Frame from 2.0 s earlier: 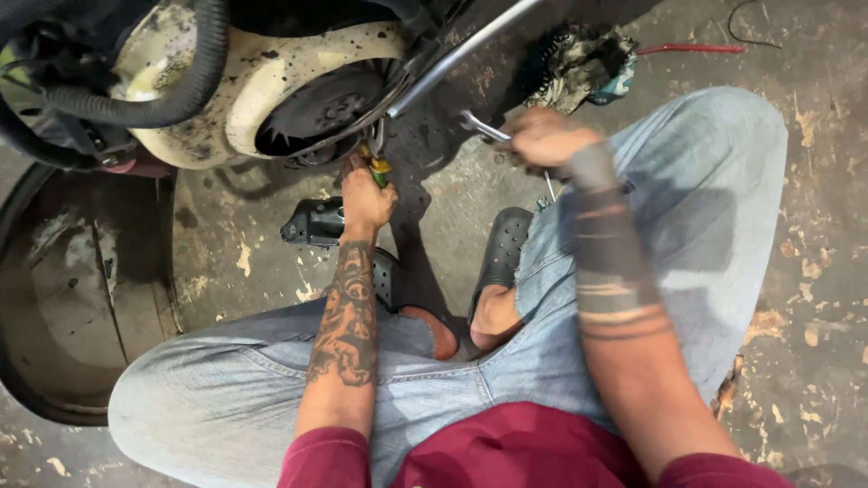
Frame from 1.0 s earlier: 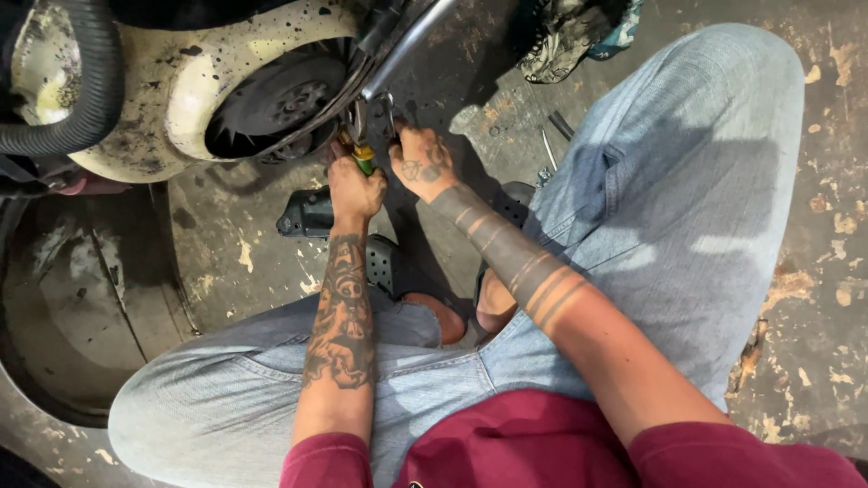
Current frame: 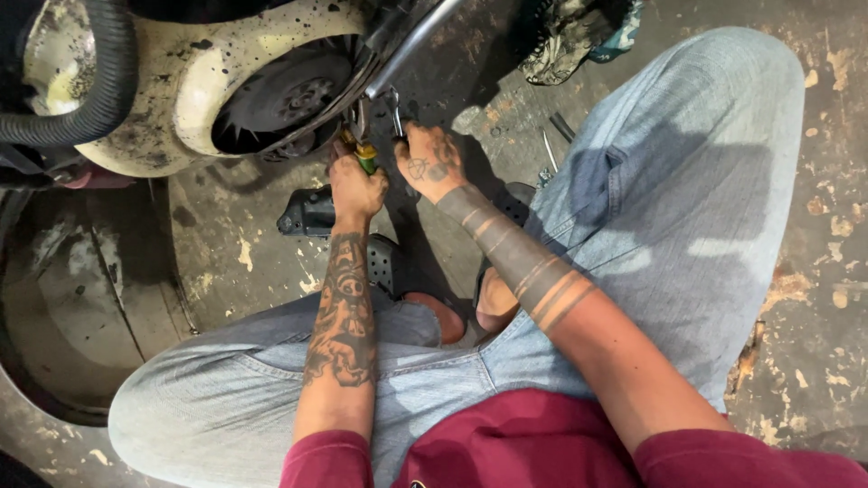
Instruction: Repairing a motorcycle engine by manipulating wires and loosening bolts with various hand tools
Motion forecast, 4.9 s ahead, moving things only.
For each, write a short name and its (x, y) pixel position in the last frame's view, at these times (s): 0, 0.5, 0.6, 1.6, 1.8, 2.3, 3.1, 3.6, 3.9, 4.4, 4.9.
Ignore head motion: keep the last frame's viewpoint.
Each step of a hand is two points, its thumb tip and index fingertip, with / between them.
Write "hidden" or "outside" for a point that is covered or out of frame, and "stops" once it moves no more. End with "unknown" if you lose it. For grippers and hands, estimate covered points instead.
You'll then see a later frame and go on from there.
silver open-end wrench: (399, 125) (400, 126) (399, 125) (393, 108) (408, 98) (474, 92) (390, 112) (391, 103) (389, 106) (390, 105) (393, 100)
left hand: (381, 166)/(363, 170) (377, 167)/(364, 178) (378, 168)/(365, 179) (379, 171)/(360, 168) (381, 173)/(363, 168) (383, 173)/(355, 151) (378, 170)/(366, 174) (377, 170)/(353, 162) (381, 173)/(338, 149) (377, 170)/(352, 158) (383, 172)/(347, 151)
right hand: (402, 146)/(405, 135) (402, 145)/(403, 136) (401, 143)/(402, 134) (393, 132)/(400, 129) (406, 114)/(428, 129) (453, 93)/(465, 103) (375, 131)/(387, 110) (386, 116)/(381, 95) (371, 117)/(384, 117) (377, 117)/(384, 123) (378, 119)/(384, 107)

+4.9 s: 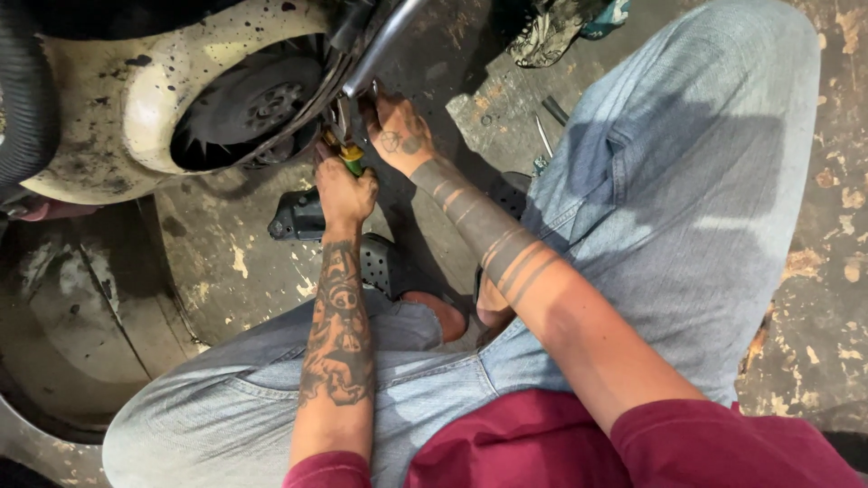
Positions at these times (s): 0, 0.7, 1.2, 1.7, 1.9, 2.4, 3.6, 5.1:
silver open-end wrench: (374, 98) (372, 98) (374, 102) (377, 101) (380, 99) (378, 100) (396, 101) (376, 135)
left hand: (370, 172)/(332, 154) (366, 174)/(340, 164) (368, 175)/(329, 156) (369, 176)/(348, 167) (370, 175)/(344, 161) (371, 172)/(333, 155) (374, 174)/(346, 160) (362, 182)/(340, 177)
right hand: (361, 119)/(366, 105) (366, 121)/(374, 118) (361, 120)/(367, 118) (368, 123)/(372, 119) (374, 119)/(378, 113) (368, 102)/(373, 109) (404, 114)/(399, 94) (379, 160)/(385, 162)

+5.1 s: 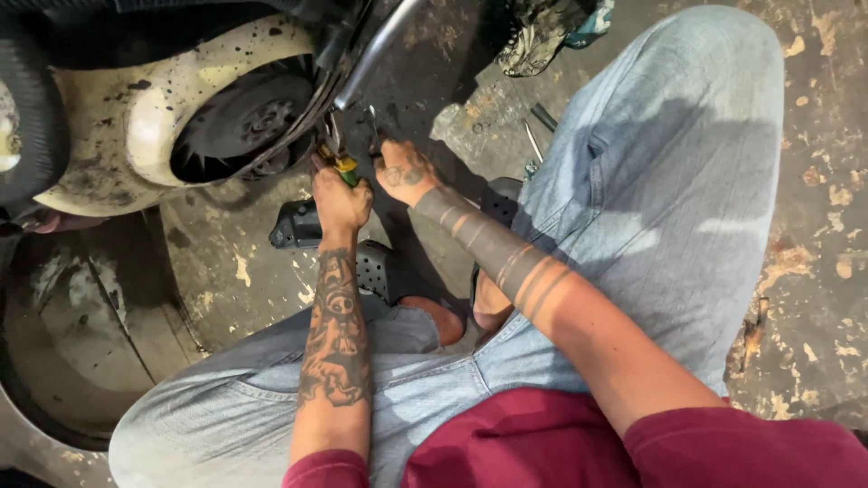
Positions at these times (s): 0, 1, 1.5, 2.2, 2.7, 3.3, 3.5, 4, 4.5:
silver open-end wrench: (376, 136) (371, 127) (403, 88) (379, 130) (370, 137) (370, 118) (375, 118) (391, 102) (454, 70)
left hand: (362, 182)/(341, 178) (367, 180)/(331, 167) (366, 179)/(327, 161) (363, 182)/(339, 175) (364, 181)/(344, 179) (372, 179)/(344, 171) (372, 179)/(351, 177) (367, 181)/(346, 176) (370, 179)/(354, 175)
right hand: (378, 161)/(384, 163) (377, 155)/(383, 151) (429, 73)/(438, 80) (379, 153)/(387, 147) (374, 161)/(372, 146) (357, 137)/(369, 128) (348, 129)/(362, 122) (402, 120)/(405, 121) (485, 69)/(467, 70)

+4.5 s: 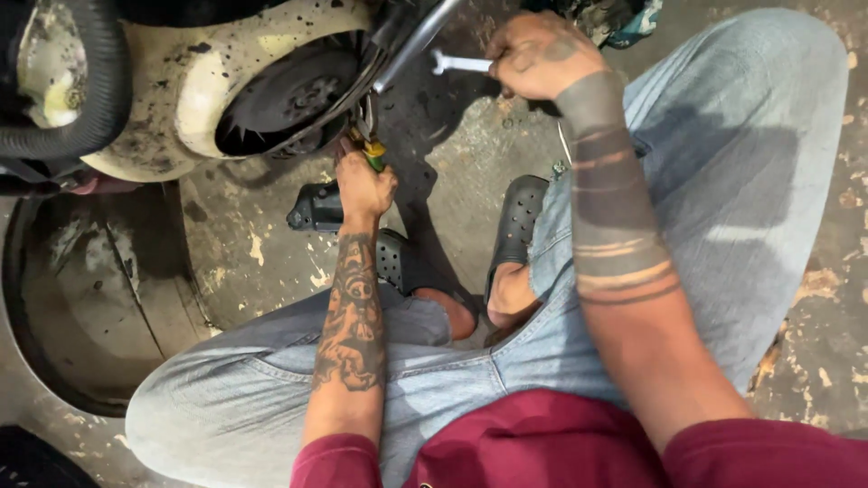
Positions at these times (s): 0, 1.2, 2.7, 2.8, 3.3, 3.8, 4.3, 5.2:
silver open-end wrench: (480, 65) (401, 124) (448, 79) (472, 74) (424, 120) (397, 130) (393, 116) (392, 123)
left hand: (386, 172)/(370, 167) (386, 177)/(367, 175) (385, 175)/(371, 170) (384, 175)/(371, 171) (383, 178)/(343, 156) (386, 177)/(357, 165) (387, 179)/(358, 164) (386, 184)/(345, 161)
right hand: (511, 65)/(492, 66) (399, 149)/(413, 146) (477, 64)/(475, 74) (492, 69)/(489, 78) (411, 142)/(420, 133) (391, 155)/(403, 158) (391, 140)/(412, 153) (392, 151)/(398, 144)

